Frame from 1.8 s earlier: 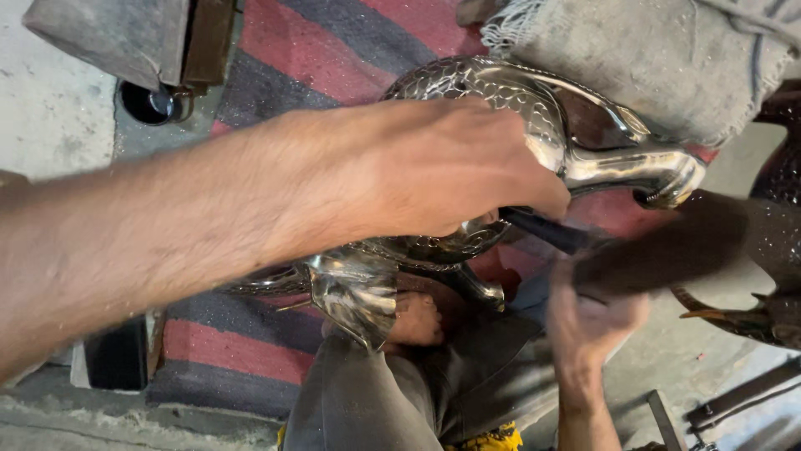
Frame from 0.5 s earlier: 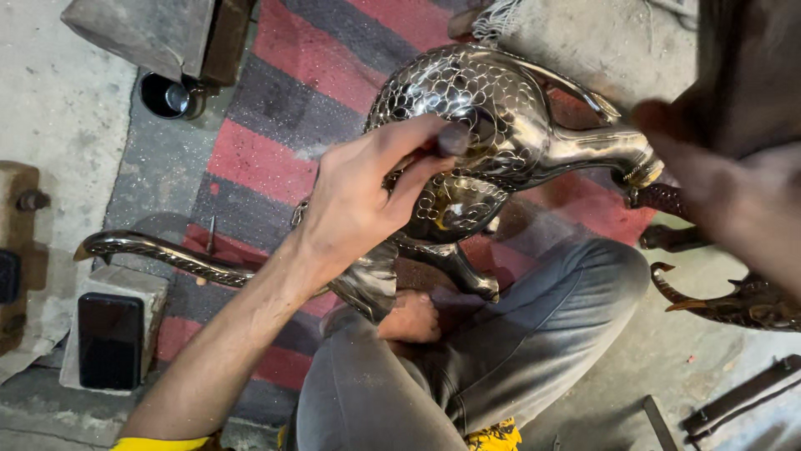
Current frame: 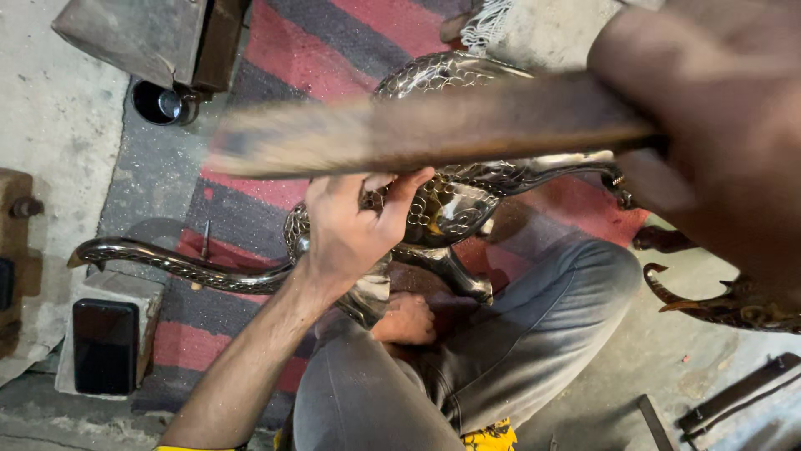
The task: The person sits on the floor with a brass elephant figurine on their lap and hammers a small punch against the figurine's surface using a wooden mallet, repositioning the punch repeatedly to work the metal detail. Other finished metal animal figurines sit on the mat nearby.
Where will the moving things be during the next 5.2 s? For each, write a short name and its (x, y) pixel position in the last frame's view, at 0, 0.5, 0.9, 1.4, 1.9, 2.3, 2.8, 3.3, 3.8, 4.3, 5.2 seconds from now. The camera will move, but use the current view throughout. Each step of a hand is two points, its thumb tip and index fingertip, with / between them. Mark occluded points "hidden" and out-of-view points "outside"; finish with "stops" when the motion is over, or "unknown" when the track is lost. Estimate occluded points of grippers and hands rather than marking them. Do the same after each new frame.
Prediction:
wooden bar mallet: (432, 125) (697, 158) (681, 333) (671, 286) (693, 217) (720, 144) (541, 32) (402, 43) (649, 164) (669, 240) (615, 239)
small metal punch with red band: (455, 136) (475, 123) (522, 196) (515, 206) (513, 164) (484, 127) (416, 133) (396, 137) (466, 142) (482, 183) (445, 182)
left hand: (423, 174)/(402, 161) (468, 156)/(497, 96) (469, 178)/(545, 182) (448, 185)/(515, 201) (463, 167)/(517, 143) (459, 157)/(484, 102) (424, 156)/(417, 128) (422, 155)/(400, 120) (445, 167)/(484, 124) (454, 190)/(499, 166) (424, 195)/(461, 167)
right hand: (611, 140)/(607, 90) (611, 233)/(647, 226) (582, 284)/(608, 291) (543, 258)/(563, 269) (584, 217)/(604, 220) (641, 162)/(640, 164) (610, 122)/(642, 78) (641, 112)/(644, 71) (560, 213)/(573, 206) (565, 234)/(582, 239) (584, 244)/(602, 231)

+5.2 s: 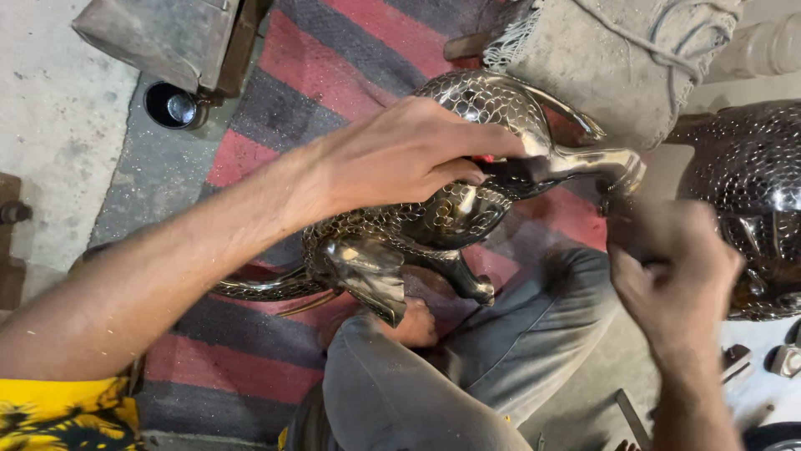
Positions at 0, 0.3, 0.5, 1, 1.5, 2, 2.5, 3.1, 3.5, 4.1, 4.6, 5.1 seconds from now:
wooden bar mallet: (651, 228) (591, 147) (653, 134) (582, 172) (707, 251) (656, 307) (541, 281) (635, 269) (647, 283) (645, 222) (624, 119) (533, 135)
small metal punch with red band: (507, 168) (486, 146) (487, 146) (493, 174) (512, 196) (511, 225) (496, 240) (506, 192) (504, 206) (482, 179) (455, 154) (442, 160)
left hand: (481, 181)/(528, 152) (473, 172)/(490, 129) (480, 174)/(494, 126) (476, 188)/(509, 151) (476, 193)/(529, 180) (467, 188)/(529, 209) (471, 212)/(495, 235) (473, 196)/(525, 180) (462, 200)/(516, 198) (452, 191)/(490, 168) (450, 178)/(463, 133) (453, 179)/(456, 136)
right hand: (618, 233)/(638, 220) (634, 233)/(656, 220) (621, 225)/(655, 200) (632, 222)/(654, 221) (624, 227)/(644, 230) (571, 225)/(592, 233) (529, 215)/(538, 230) (554, 234)/(572, 239) (577, 260)/(593, 256) (599, 208)/(613, 208) (577, 202)/(598, 187) (605, 187)/(628, 169)

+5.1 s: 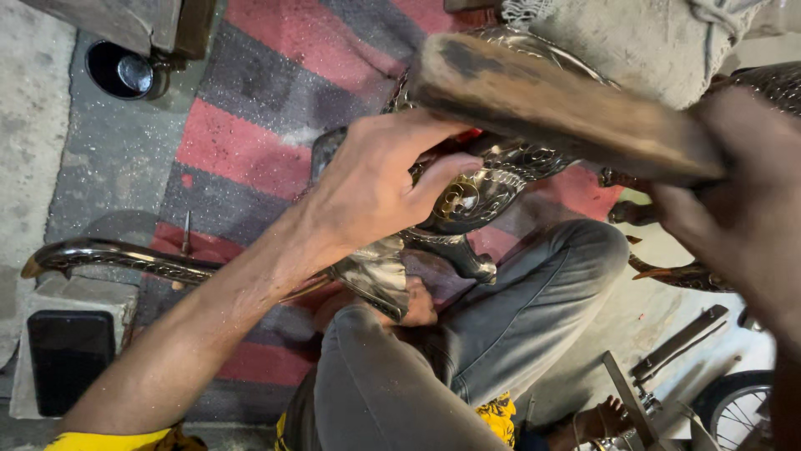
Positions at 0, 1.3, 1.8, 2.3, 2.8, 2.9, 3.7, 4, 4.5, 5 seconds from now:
wooden bar mallet: (563, 106) (699, 240) (712, 208) (645, 109) (648, 66) (686, 59) (506, 51) (488, 98) (585, 114) (662, 165)
small metal punch with red band: (466, 140) (549, 189) (535, 176) (519, 159) (477, 140) (465, 139) (453, 138) (468, 149) (539, 167) (543, 186)
left hand: (479, 164)/(485, 110) (491, 169)/(569, 172) (501, 174)/(558, 160) (490, 180)/(533, 132) (469, 173)/(468, 120) (466, 171)/(461, 119) (464, 161)/(457, 128) (480, 168)/(470, 134) (513, 190)/(546, 143) (517, 202)/(566, 165)
right hand: (647, 169)/(676, 148) (583, 241)/(607, 242) (615, 212)/(632, 215) (632, 186)/(662, 178) (622, 140)/(642, 77) (623, 118)/(663, 50) (642, 123)/(624, 69) (620, 143)/(644, 93) (620, 187)/(643, 175) (582, 232)/(611, 251)

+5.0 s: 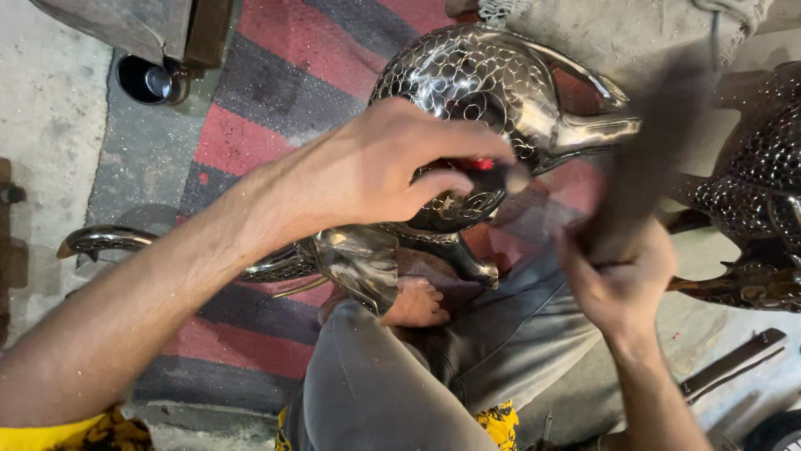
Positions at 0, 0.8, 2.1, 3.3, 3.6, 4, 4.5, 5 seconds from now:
wooden bar mallet: (648, 157) (692, 176) (473, 97) (546, 116) (551, 153) (582, 221) (551, 251) (674, 287)
small metal punch with red band: (491, 172) (528, 162) (444, 156) (498, 153) (517, 168) (534, 199) (521, 223) outside
left hand: (467, 189)/(512, 150) (491, 174)/(542, 136) (453, 173)/(450, 138) (488, 172)/(497, 135) (504, 185)/(539, 143) (482, 187)/(550, 186) (467, 197)/(536, 220) (569, 55)/outside
right hand: (566, 229)/(595, 249) (590, 228)/(606, 223) (629, 138)/(632, 104) (621, 187)/(649, 126) (603, 211)/(621, 172) (562, 230)/(586, 244) (531, 249)/(559, 245) (583, 270)/(588, 275)

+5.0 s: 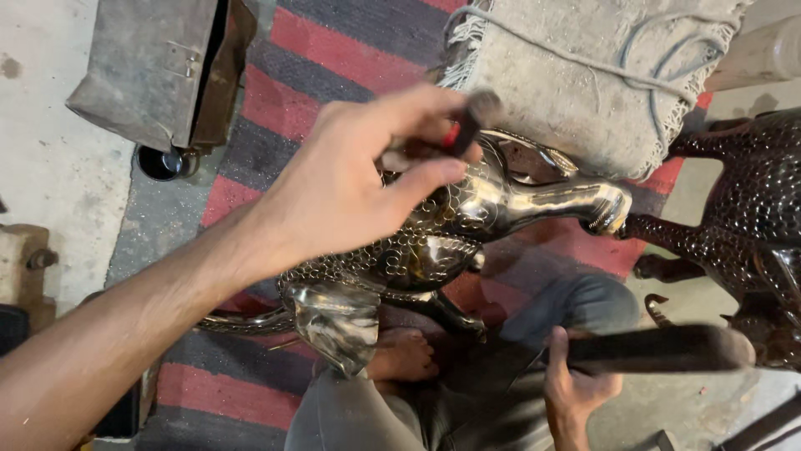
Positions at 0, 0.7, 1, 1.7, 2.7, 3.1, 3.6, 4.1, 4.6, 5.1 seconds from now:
wooden bar mallet: (651, 350) (695, 247) (694, 238) (673, 269) (692, 125) (553, 15) (468, 63) (723, 56) (605, 243) (692, 279)
small metal punch with red band: (463, 129) (519, 148) (516, 183) (508, 183) (425, 93) (411, 106) (431, 111) (493, 135) (505, 199) (505, 186)
left hand: (456, 171)/(483, 111) (474, 171)/(524, 130) (460, 168)/(541, 168) (456, 180)/(526, 170) (434, 133)/(438, 72) (424, 140)/(409, 90) (434, 141)/(424, 92) (464, 158)/(505, 111) (446, 189)/(512, 187) (456, 162)/(537, 151)
right hand: (560, 329)/(566, 334) (592, 279)/(610, 273) (592, 246)/(613, 250) (609, 240)/(649, 246) (594, 212)/(611, 200) (600, 93)/(611, 71) (609, 96)/(611, 49) (618, 182)/(630, 185) (568, 269)/(600, 249) (567, 256)/(576, 265)

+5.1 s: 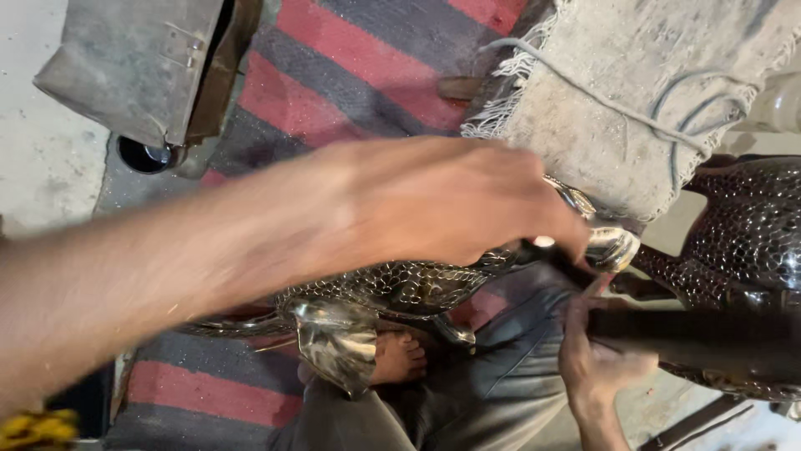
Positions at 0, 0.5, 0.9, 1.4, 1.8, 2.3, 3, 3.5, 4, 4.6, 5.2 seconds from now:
wooden bar mallet: (701, 341) (756, 145) (530, 77) (478, 144) (540, 147) (670, 208) (679, 281) (758, 149) (774, 120) (627, 126) (676, 111)
small metal punch with red band: (563, 264) (453, 189) (448, 191) (474, 204) (502, 210) (549, 245) (579, 279) (503, 189) (505, 200) (463, 206) (504, 213)
left hand: (512, 229)/(601, 233) (465, 220)/(451, 173) (461, 216)/(451, 189) (481, 223)/(478, 184) (495, 237)/(503, 187) (509, 254)/(571, 226) (510, 252)/(581, 254) (488, 228)/(502, 169) (488, 232)/(498, 182) (468, 236)/(463, 198) (485, 237)/(498, 185)
right hand: (580, 298)/(588, 308) (672, 215)/(698, 169) (635, 157)/(620, 107) (624, 167)/(595, 141) (684, 219)/(680, 174) (646, 279)/(690, 279) (546, 306)/(561, 305) (671, 262)/(680, 260) (708, 185)/(689, 176) (638, 199)/(668, 115) (699, 209)/(731, 164)

